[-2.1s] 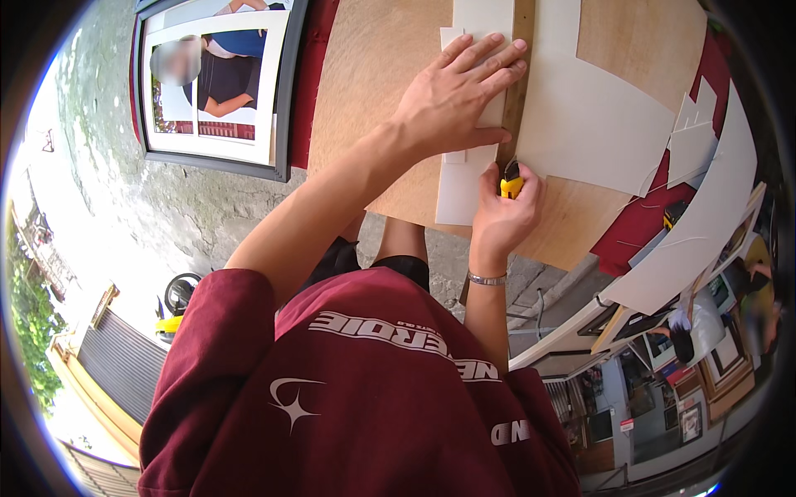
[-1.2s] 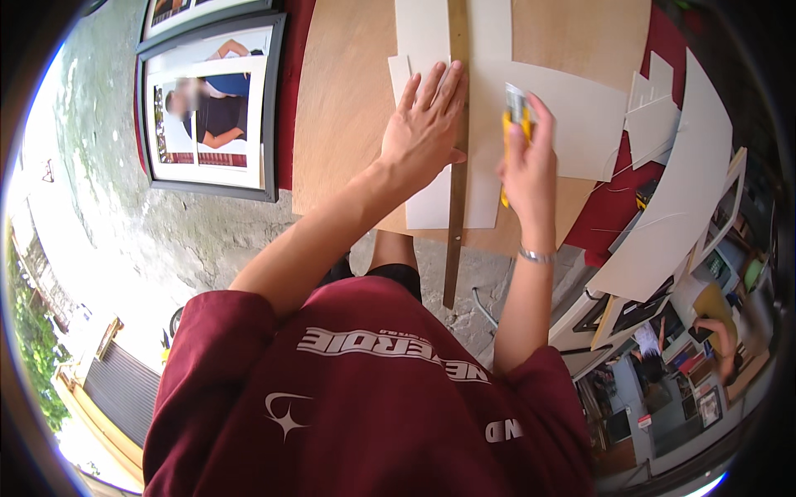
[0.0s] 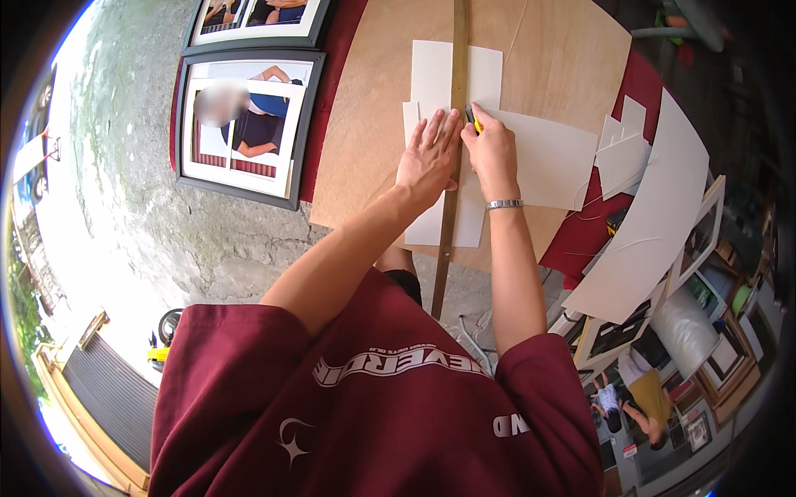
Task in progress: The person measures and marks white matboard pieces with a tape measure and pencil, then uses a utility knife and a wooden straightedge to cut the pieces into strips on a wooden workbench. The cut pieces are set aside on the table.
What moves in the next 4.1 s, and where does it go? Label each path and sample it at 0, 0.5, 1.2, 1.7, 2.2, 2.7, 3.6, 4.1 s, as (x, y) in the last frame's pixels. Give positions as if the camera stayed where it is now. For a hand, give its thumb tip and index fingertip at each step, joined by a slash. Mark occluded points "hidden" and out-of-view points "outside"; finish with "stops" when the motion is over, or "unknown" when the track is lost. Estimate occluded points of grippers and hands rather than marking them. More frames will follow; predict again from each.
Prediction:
yellow utility knife: (476, 127) (475, 147) (466, 219) (447, 283) (509, 287) (456, 230) (508, 246) (478, 250)
long wooden straightedge: (456, 143) (458, 143) (456, 143) (453, 149) (504, 161) (517, 160) (514, 158) (480, 156)
white matboard strip: (412, 147) (412, 147) (412, 147) (412, 147) (412, 147) (412, 147) (397, 152) (395, 150)
white matboard strip: hidden hidden hidden hidden (452, 152) (452, 154) (410, 153) (409, 150)
left hand: (451, 187)/(459, 123) (452, 187)/(458, 124) (451, 187)/(457, 123) (451, 186)/(456, 123) (456, 151)/(452, 96) (451, 158)/(462, 126) (414, 167)/(414, 153) (455, 117)/(483, 106)
right hand: (470, 123)/(475, 104) (467, 145)/(474, 124) (457, 219)/(466, 195) (437, 272)/(451, 270) (502, 281)/(515, 280) (443, 227)/(470, 194) (500, 230)/(523, 227) (465, 248)/(486, 238)

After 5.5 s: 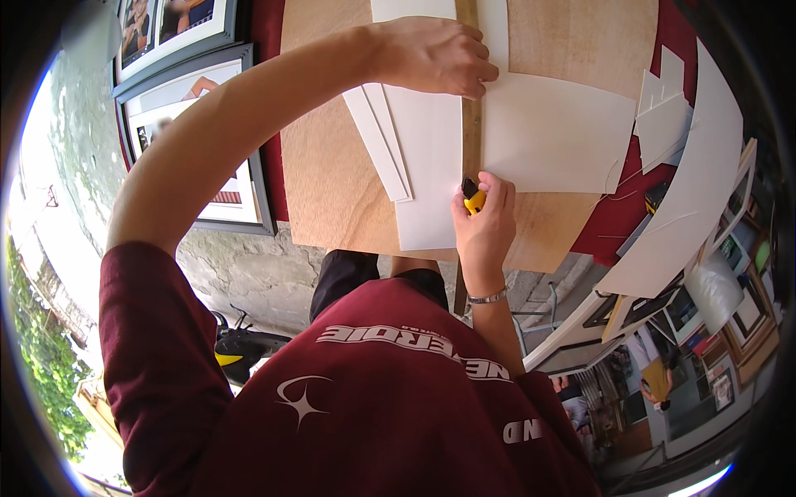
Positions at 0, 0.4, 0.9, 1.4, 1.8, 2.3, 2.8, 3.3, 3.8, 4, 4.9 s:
yellow utility knife: (473, 199) (475, 201) (479, 205) (481, 203) (479, 206) (497, 218) (491, 214) (518, 118) (496, 97) (494, 97) (494, 127)
long wooden straightedge: (473, 130) (474, 129) (473, 130) (474, 127) (474, 126) (476, 129) (474, 126) (474, 119) stops
left hand: (456, 82)/(461, 78) (461, 84)/(468, 80) (466, 62)/(494, 24) (471, 59)/outside (473, 66)/outside (477, 70)/outside (463, 41)/(466, 3) (473, 152)/(470, 71) (463, 161)/(469, 75) (461, 159)/(469, 75) unknown
right hand: (460, 191)/(481, 175) (462, 192)/(483, 177) (460, 194)/(484, 179) (461, 188)/(484, 179) (461, 194)/(484, 182) (482, 201)/(498, 189) (473, 200)/(496, 184) (512, 115)/(520, 87) (489, 93)/(493, 67) (487, 93)/(489, 63) (487, 127)/(491, 95)

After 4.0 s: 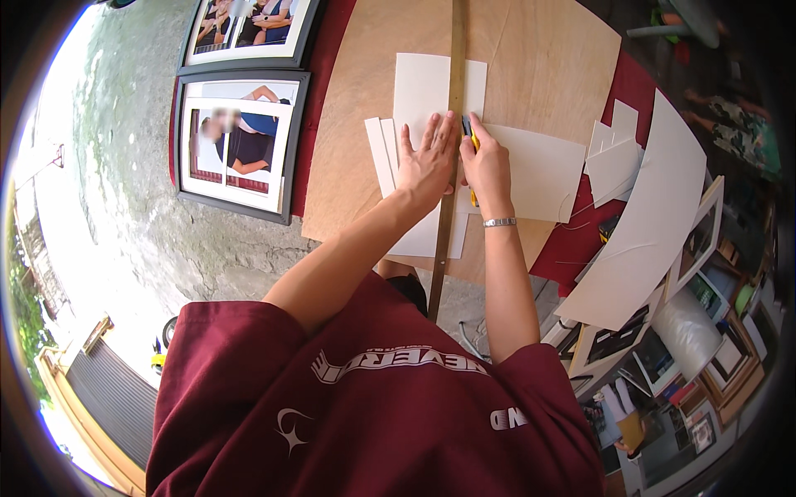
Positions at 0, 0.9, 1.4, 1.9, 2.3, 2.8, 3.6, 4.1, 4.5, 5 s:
yellow utility knife: (471, 142) (470, 165) (463, 215) (460, 239) (433, 299) (536, 310) (437, 233) (450, 226) (432, 222) (563, 273)
long wooden straightedge: (454, 152) (454, 152) (455, 153) (455, 158) (455, 163) (551, 183) (573, 185) (573, 185) (573, 185) (574, 195)
white matboard strip: hidden hidden hidden hidden hidden (449, 164) (447, 169) (438, 179) (387, 153) (387, 153)
right hand: (466, 138)/(471, 117) (465, 164)/(470, 141) (455, 219)/(463, 193) (452, 239)/(463, 214) (417, 297)/(436, 293) (525, 296)/(536, 302) (429, 234)/(456, 210) (435, 221)/(452, 217) (407, 215)/(422, 206) (557, 262)/(573, 262)

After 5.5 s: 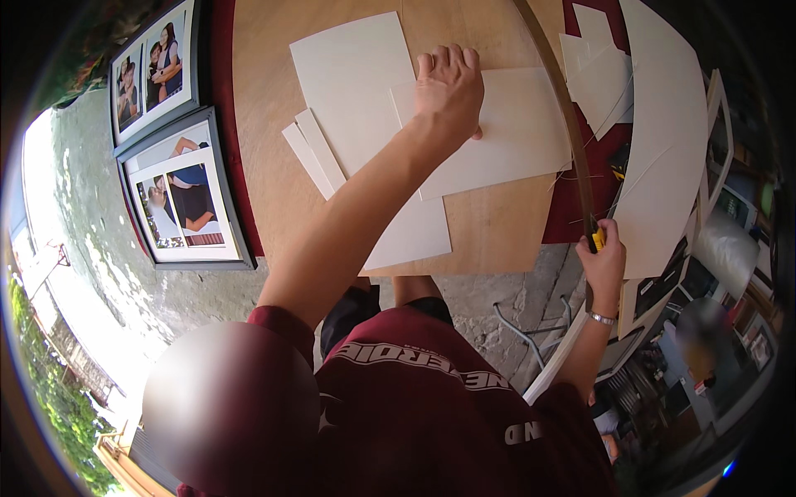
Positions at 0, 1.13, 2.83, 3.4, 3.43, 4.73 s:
yellow utility knife: (598, 237) (625, 251) (445, 297) (439, 309) (443, 307) (401, 234)
long wooden straightedge: (575, 137) (599, 126) (384, 142) (347, 194) (347, 197) (337, 188)
white matboard piece: (488, 132) (472, 120) (432, 153) stops
left hand: (469, 132)/(458, 64) (562, 151)/(575, 131) (349, 226)/(348, 191) (340, 154)/(353, 138) (341, 153)/(356, 137) (344, 136)/(339, 129)
right hand: (582, 237)/(597, 230) (606, 231)/(620, 247) (427, 284)/(441, 286) (423, 295)/(439, 294) (425, 290)/(441, 288) (389, 234)/(399, 211)

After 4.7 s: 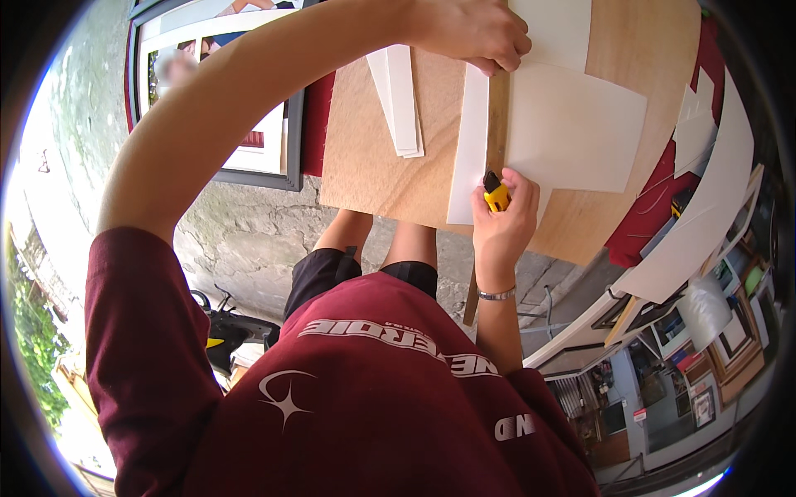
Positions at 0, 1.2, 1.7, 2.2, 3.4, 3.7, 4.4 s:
yellow utility knife: (496, 195) (498, 200) (502, 198) hidden (570, 175) (531, 103) (518, 89)
long wooden straightedge: (498, 124) (497, 113) (501, 108) (503, 111) (493, 119) (491, 102) (492, 99)
left hand: (490, 68)/(489, 57) (498, 106)/(504, 35) (482, 76)/(503, 36) (481, 72)/(508, 34) (493, 130)/(501, 49) (486, 155)/(494, 67) (485, 154)/(493, 70)

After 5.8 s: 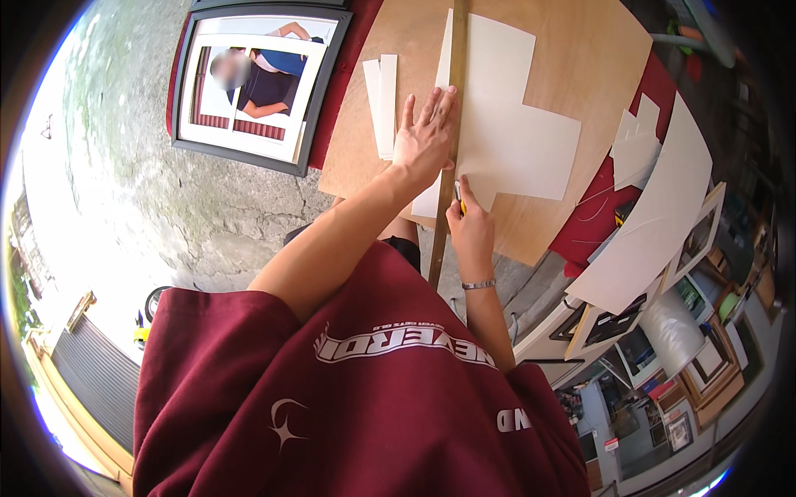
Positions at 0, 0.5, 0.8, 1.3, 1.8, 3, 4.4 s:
yellow utility knife: (461, 203) (462, 251) (452, 268) (542, 258) (441, 207) (546, 251) (471, 255)
long wooden straightedge: (454, 130) (451, 130) (461, 137) (535, 114) (535, 113) (536, 146) (497, 106)
white matboard strip: hidden hidden (449, 140) (451, 142) (451, 139) (396, 138) (396, 138)
left hand: (445, 166)/(455, 100) (447, 163)/(453, 98) (439, 151)/(445, 138) (440, 150)/(458, 140) (451, 129)/(461, 101) (442, 74)/(448, 60) (382, 29)/(374, 7)
right hand: (455, 203)/(464, 177) (448, 244)/(462, 242) (442, 261)/(455, 261) (533, 241)/(540, 243) (429, 198)/(458, 179) (536, 240)/(550, 242) (458, 255)/(476, 250)

